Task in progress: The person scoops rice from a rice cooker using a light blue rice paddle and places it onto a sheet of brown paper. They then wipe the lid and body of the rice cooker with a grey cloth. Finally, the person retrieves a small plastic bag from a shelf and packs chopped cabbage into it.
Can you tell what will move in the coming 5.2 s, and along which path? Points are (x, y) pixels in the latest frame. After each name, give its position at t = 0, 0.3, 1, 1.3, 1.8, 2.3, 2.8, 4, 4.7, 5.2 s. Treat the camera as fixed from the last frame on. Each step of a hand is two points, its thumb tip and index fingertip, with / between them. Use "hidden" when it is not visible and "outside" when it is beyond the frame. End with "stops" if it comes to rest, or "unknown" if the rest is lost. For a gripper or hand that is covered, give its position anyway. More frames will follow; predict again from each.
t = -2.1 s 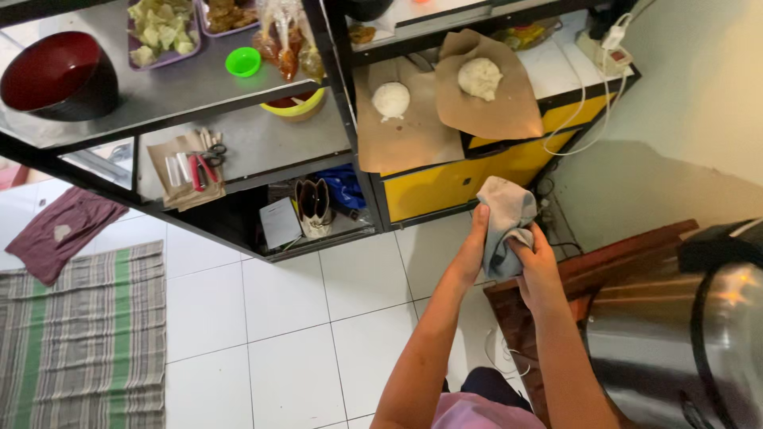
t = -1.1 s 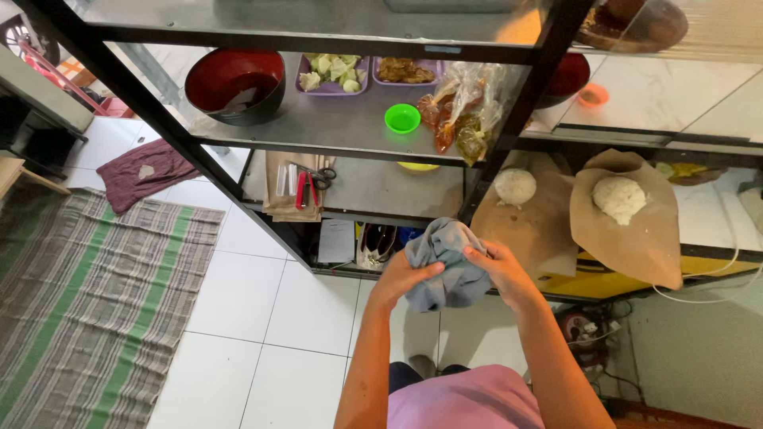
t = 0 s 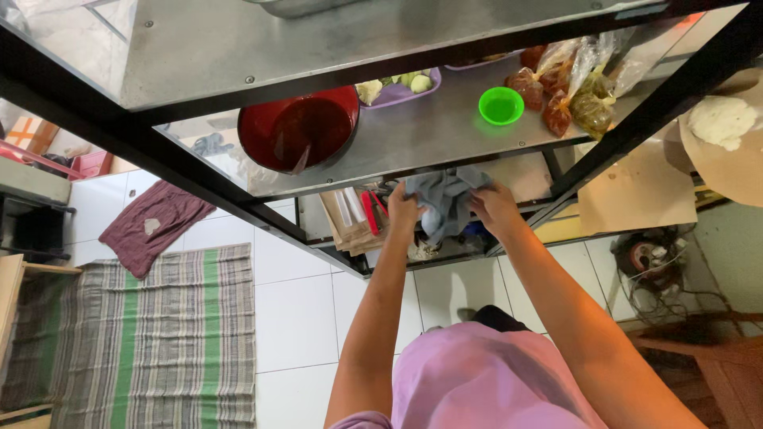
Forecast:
grey cloth: (445, 200) (439, 198) (414, 199) (424, 197) stops
pack of clear plastic bags: (348, 206) (348, 206) (348, 206) (344, 205) (351, 205) (392, 208) (401, 218) (428, 149) (424, 124) (405, 142)
small clear plastic bag: hidden hidden hidden hidden hidden hidden hidden (490, 150) (480, 147) (463, 160)
left hand: (418, 198)/(417, 186) (411, 185)/(405, 171) (369, 222)/(365, 203) (358, 221)/(347, 203) (359, 212)/(342, 197) (396, 219)/(388, 206) (417, 226)/(413, 218) (446, 169)/(437, 159) (417, 146)/(414, 126) (390, 155)/(382, 142)
right hand: (474, 189)/(474, 179) (466, 178)/(465, 167) (434, 210)/(428, 187) (408, 221)/(398, 204) (399, 217)/(393, 204) (406, 219)/(410, 218) (421, 232)/(423, 228) (526, 155)/(523, 160) (518, 157)/(517, 161) (504, 168)/(505, 174)

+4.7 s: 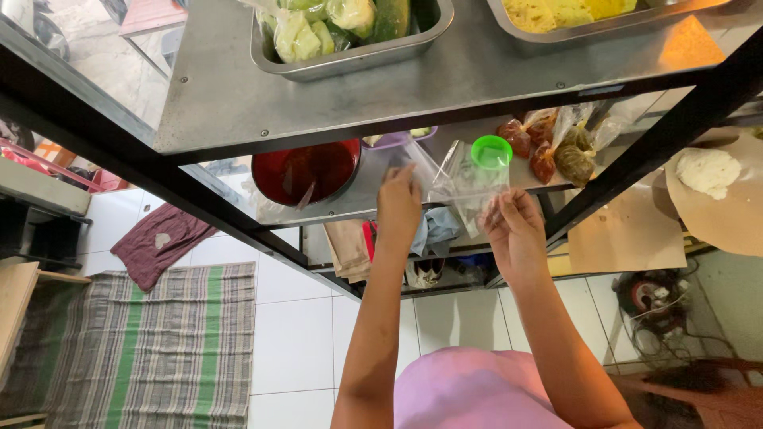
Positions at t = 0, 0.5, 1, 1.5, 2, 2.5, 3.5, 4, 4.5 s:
pack of clear plastic bags: (421, 161) (402, 177) stops
small clear plastic bag: (472, 185) (456, 197) (454, 258) (440, 243) (448, 265) (449, 279) (504, 285) (501, 259) (497, 258)
left hand: (414, 180)/(413, 161) (388, 188)/(382, 175) (435, 245)/(441, 236) (406, 251)/(414, 245) (407, 281)/(414, 263) (430, 285)/(411, 244) (496, 260)/(492, 255) (499, 264)/(494, 255) (490, 275)/(481, 261)
right hand: (508, 197)/(507, 200) (494, 206)/(495, 211) (473, 228)/(435, 246) (474, 242)/(475, 216) (489, 250)/(495, 229) (469, 268)/(474, 241) (504, 263)/(507, 261) (507, 253)/(508, 249) (518, 270)/(524, 251)

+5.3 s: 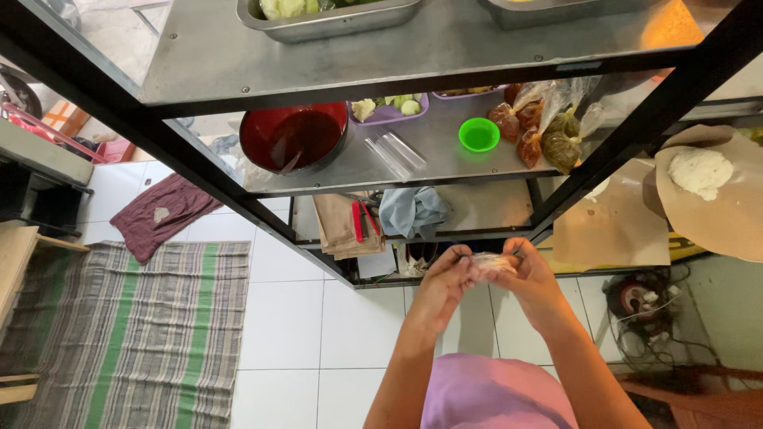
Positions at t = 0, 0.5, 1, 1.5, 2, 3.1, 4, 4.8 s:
pack of clear plastic bags: (396, 155) (396, 155) (396, 155) (396, 155) (396, 155) (382, 156) (459, 156) (459, 156)
small clear plastic bag: (489, 266) (463, 252) (469, 260) (427, 252) (373, 217) (362, 204) (385, 204) (387, 220)
purple tray of chopped cabbage: (389, 108) (389, 108) (389, 108) (389, 108) (389, 108) (389, 108) (391, 126) (391, 147)
left hand: (466, 261)/(469, 256) (448, 243)/(441, 233) (465, 263)/(455, 253) (413, 240)/(402, 211) (361, 200)/(344, 171) (351, 195)/(344, 171) (369, 193)/(365, 177) (374, 208)/(378, 195)
right hand: (494, 273)/(506, 255) (472, 270)/(482, 255) (479, 266)/(484, 244) (441, 249)/(435, 229) (377, 190)/(373, 160) (380, 178)/(372, 151) (403, 154)/(392, 125) (430, 198)/(422, 167)

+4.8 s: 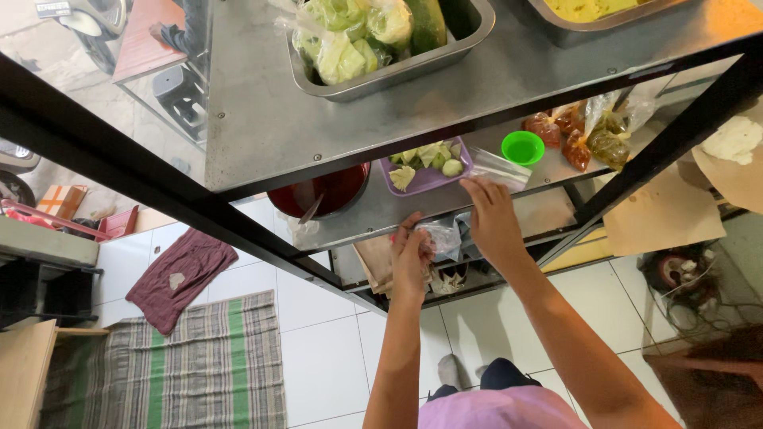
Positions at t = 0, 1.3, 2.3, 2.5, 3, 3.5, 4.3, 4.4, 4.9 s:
small clear plastic bag: (438, 240) (462, 256) (462, 266) (490, 283) (526, 326) (563, 331) (484, 300) (481, 304) (472, 296)
left hand: (422, 230)/(420, 216) (464, 262)/(451, 235) (442, 249)/(448, 245) (478, 268)/(481, 265) (525, 328)/(523, 311) (557, 340)/(548, 329) (488, 306)/(483, 303) (477, 300)/(478, 299) (467, 288)/(469, 281)
right hand: (478, 208)/(465, 179) (471, 254)/(465, 236) (457, 268)/(455, 251) (491, 282)/(489, 261) (528, 330)/(529, 324) (568, 321)/(574, 317) (499, 296)/(500, 282) (491, 297)/(492, 283) (479, 301)/(474, 289)

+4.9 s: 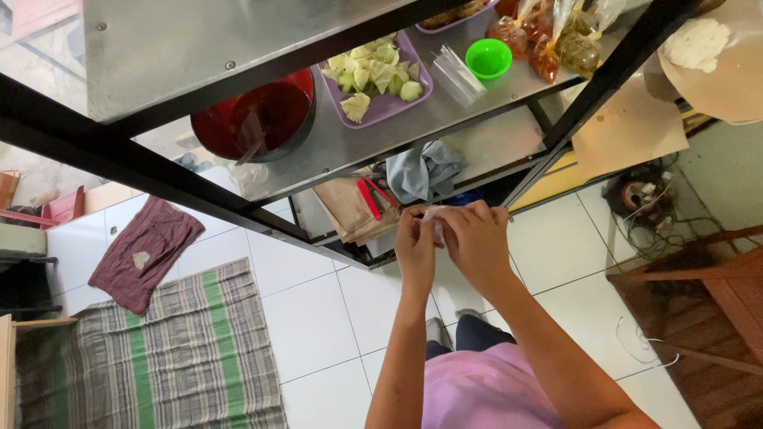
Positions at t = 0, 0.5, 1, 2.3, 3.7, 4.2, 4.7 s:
small clear plastic bag: (434, 222) (427, 201) (440, 193) (438, 160) (440, 115) (440, 115) hidden
left hand: (429, 216)/(431, 210) (419, 201)/(416, 191) (432, 187)/(431, 178) (435, 180)/(418, 157) (437, 193)/(428, 166) (452, 230)/(455, 213) (429, 249)/(427, 237)
right hand: (441, 226)/(434, 212) (441, 211)/(431, 195) (456, 198)/(448, 178) (455, 162)/(448, 137) (456, 145)/(471, 103) (473, 206)/(466, 200) (451, 236)/(449, 227)

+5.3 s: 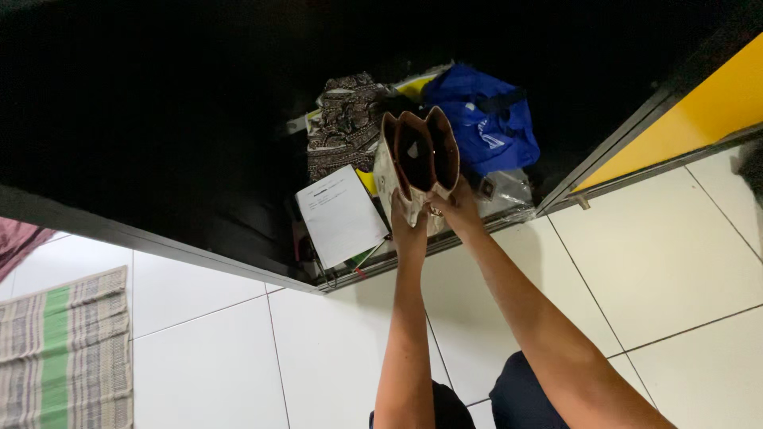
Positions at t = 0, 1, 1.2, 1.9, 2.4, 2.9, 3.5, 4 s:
cream handbag with brown lining: (415, 161) (408, 179) (385, 171) (361, 192) (320, 200) (329, 193) (340, 193) (340, 193)
left hand: (426, 207)/(397, 187) (443, 227)/(409, 202) (434, 227)/(401, 205) (407, 236)/(374, 219) (380, 234)/(339, 228) (361, 226)/(321, 217) (401, 223)/(376, 196) (444, 212)/(422, 181)
right hand: (428, 194)/(438, 171) (423, 205)/(434, 195) (405, 213)/(413, 192) (374, 226)/(383, 203) (340, 239)/(355, 207) (355, 234)/(365, 199) (440, 194)/(440, 170) (482, 164)/(513, 135)

